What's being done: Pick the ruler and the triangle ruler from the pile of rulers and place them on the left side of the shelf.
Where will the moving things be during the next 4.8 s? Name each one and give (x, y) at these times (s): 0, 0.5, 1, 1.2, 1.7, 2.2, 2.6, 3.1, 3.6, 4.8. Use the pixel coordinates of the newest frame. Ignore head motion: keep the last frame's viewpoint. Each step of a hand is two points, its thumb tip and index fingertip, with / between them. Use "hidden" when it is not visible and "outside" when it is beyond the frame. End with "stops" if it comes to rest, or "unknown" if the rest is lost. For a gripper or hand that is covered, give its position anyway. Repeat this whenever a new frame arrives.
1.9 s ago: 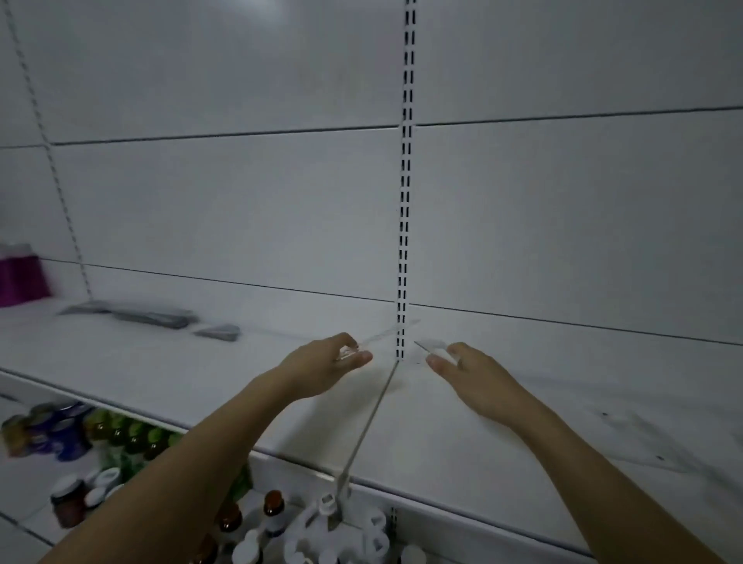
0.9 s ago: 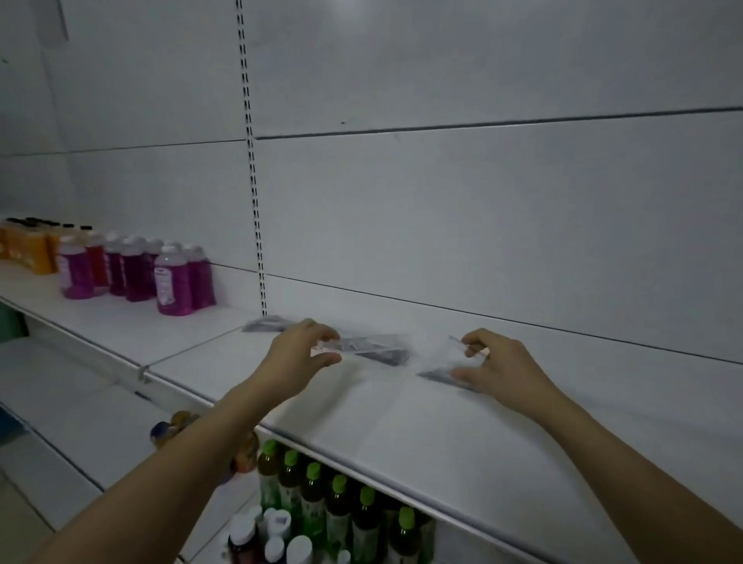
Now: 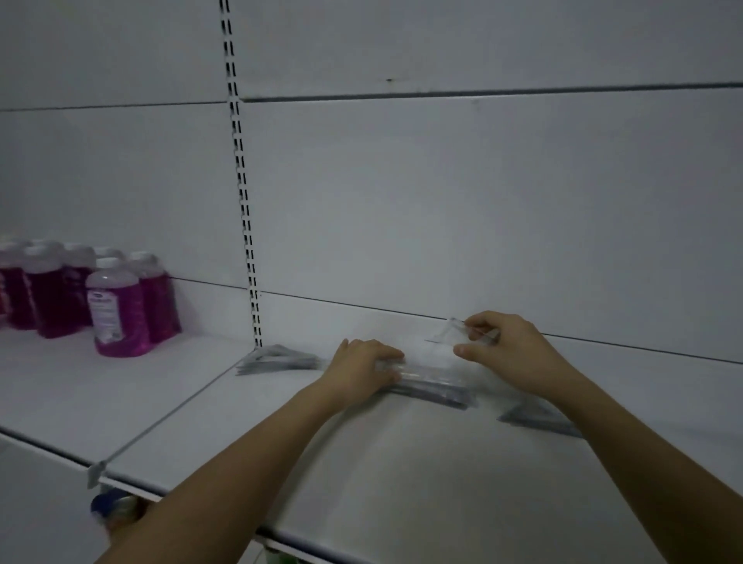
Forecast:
clear triangle ruler: (454, 334) (277, 332) (248, 350) (242, 350) (247, 355) hidden hidden hidden hidden hidden
left hand: (399, 371)/(401, 354) (259, 414)/(280, 404) (254, 413)/(276, 397) (255, 411)/(276, 398) (409, 361)/(416, 356) outside unknown
right hand: (455, 346)/(463, 322) (286, 341)/(304, 322) (267, 354)/(286, 342) (270, 347)/(285, 340) (428, 355)/(440, 370) unknown

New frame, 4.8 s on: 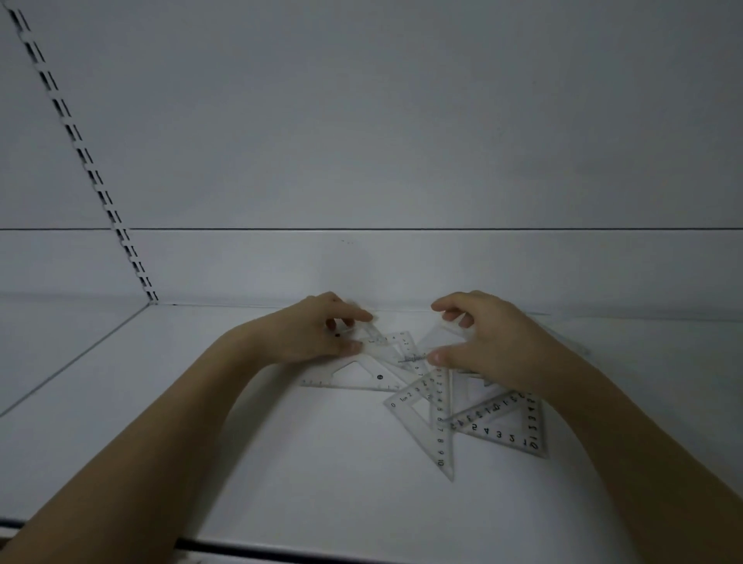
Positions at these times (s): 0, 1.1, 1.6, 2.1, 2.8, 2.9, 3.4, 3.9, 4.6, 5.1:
clear triangle ruler: (369, 337) (347, 335) (329, 256) (281, 278) outside outside outside outside outside outside
clear triangle ruler: (443, 342) (440, 333) (431, 314) (395, 331) outside outside outside outside outside outside
left hand: (362, 345)/(375, 317) (342, 327)/(337, 334) (331, 280)/(324, 281) (291, 318)/(313, 297) outside outside outside outside outside outside
right hand: (427, 353)/(429, 300) (443, 325)/(441, 283) (448, 311)/(447, 282) (429, 301)/(415, 309) outside outside outside outside outside outside

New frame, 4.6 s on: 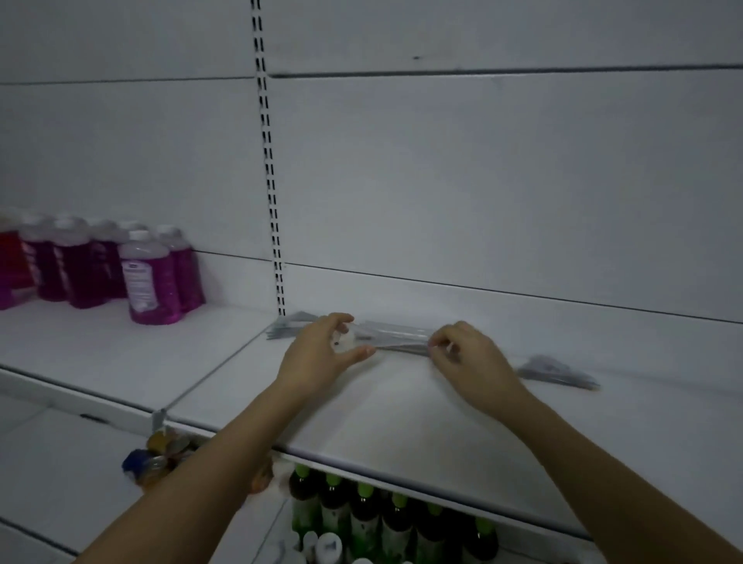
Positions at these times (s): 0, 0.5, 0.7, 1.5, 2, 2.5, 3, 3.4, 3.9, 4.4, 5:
clear triangle ruler: (354, 337) (292, 313) (299, 313) (291, 320) (275, 327) hidden hidden hidden hidden hidden hidden
left hand: (373, 346)/(354, 316) (308, 320)/(284, 303) (311, 320)/(291, 307) (316, 328)/(315, 311) (488, 412)/(470, 385) outside unknown
right hand: (434, 353)/(429, 351) (321, 375)/(320, 360) (313, 365)/(315, 359) (331, 370)/(327, 363) (532, 419)/(554, 455) unknown

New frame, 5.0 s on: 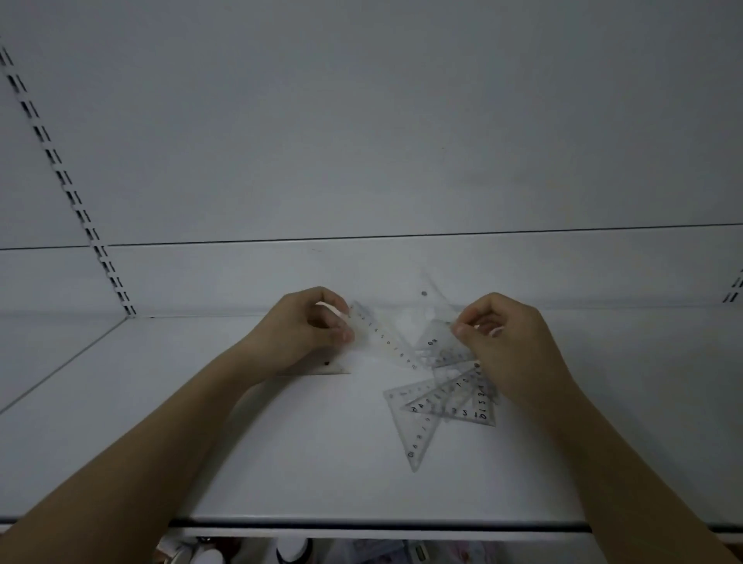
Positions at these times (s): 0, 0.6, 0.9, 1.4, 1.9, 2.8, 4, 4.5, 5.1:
clear triangle ruler: (374, 334) (368, 309) (362, 306) (275, 299) outside outside outside outside outside
clear triangle ruler: (439, 300) (452, 308) (448, 312) (380, 291) outside outside outside stops
left hand: (344, 339)/(344, 320) (341, 315)/(335, 303) (329, 313)/(334, 284) (287, 326)/(272, 274) outside outside outside outside outside
right hand: (454, 327)/(460, 328) (468, 316)/(462, 305) (474, 308)/(456, 298) (375, 301)/(391, 258) outside outside outside outside outside

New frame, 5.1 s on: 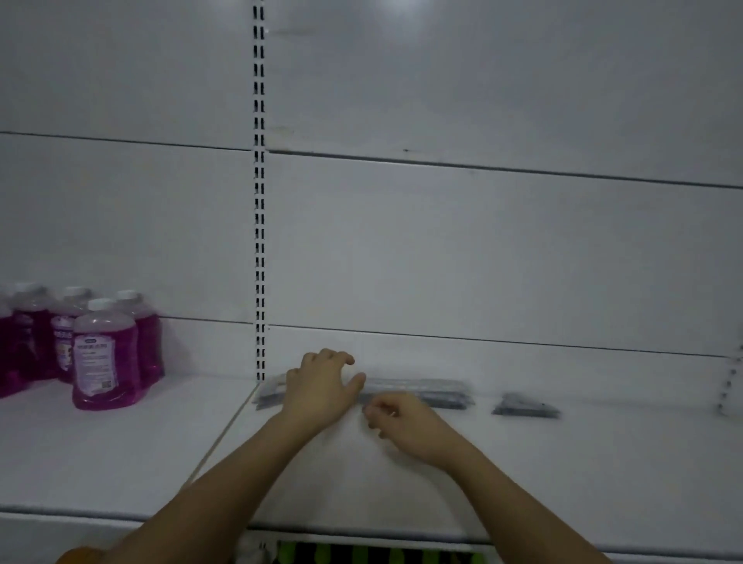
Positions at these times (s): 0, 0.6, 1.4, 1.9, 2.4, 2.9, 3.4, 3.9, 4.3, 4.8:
left hand: (363, 370)/(353, 355) outside outside outside outside outside outside outside outside outside
right hand: (367, 410)/(364, 423) outside outside outside outside outside outside outside outside outside

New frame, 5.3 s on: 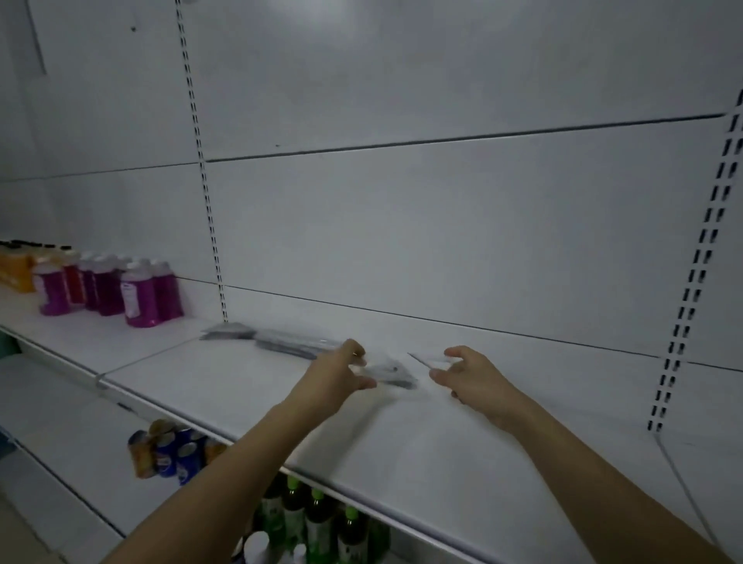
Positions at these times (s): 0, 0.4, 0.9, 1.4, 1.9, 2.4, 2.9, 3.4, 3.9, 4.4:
clear triangle ruler: (381, 366) (386, 359) (408, 377) (400, 377) (400, 377) (400, 377) hidden hidden hidden hidden
clear triangle ruler: (430, 362) (423, 340) (425, 354) (406, 367) (393, 370) (397, 370) (397, 370) hidden hidden hidden
left hand: (377, 383)/(362, 356) (371, 356)/(364, 337) (389, 373)/(389, 357) (360, 378)/(363, 368) (339, 399)/(354, 393) (423, 407)/(432, 399) outside unknown
right hand: (430, 366)/(442, 351) (412, 344)/(433, 338) (408, 355)/(432, 345) (386, 367)/(407, 357) (375, 365)/(383, 363) (454, 414)/(470, 427) unknown

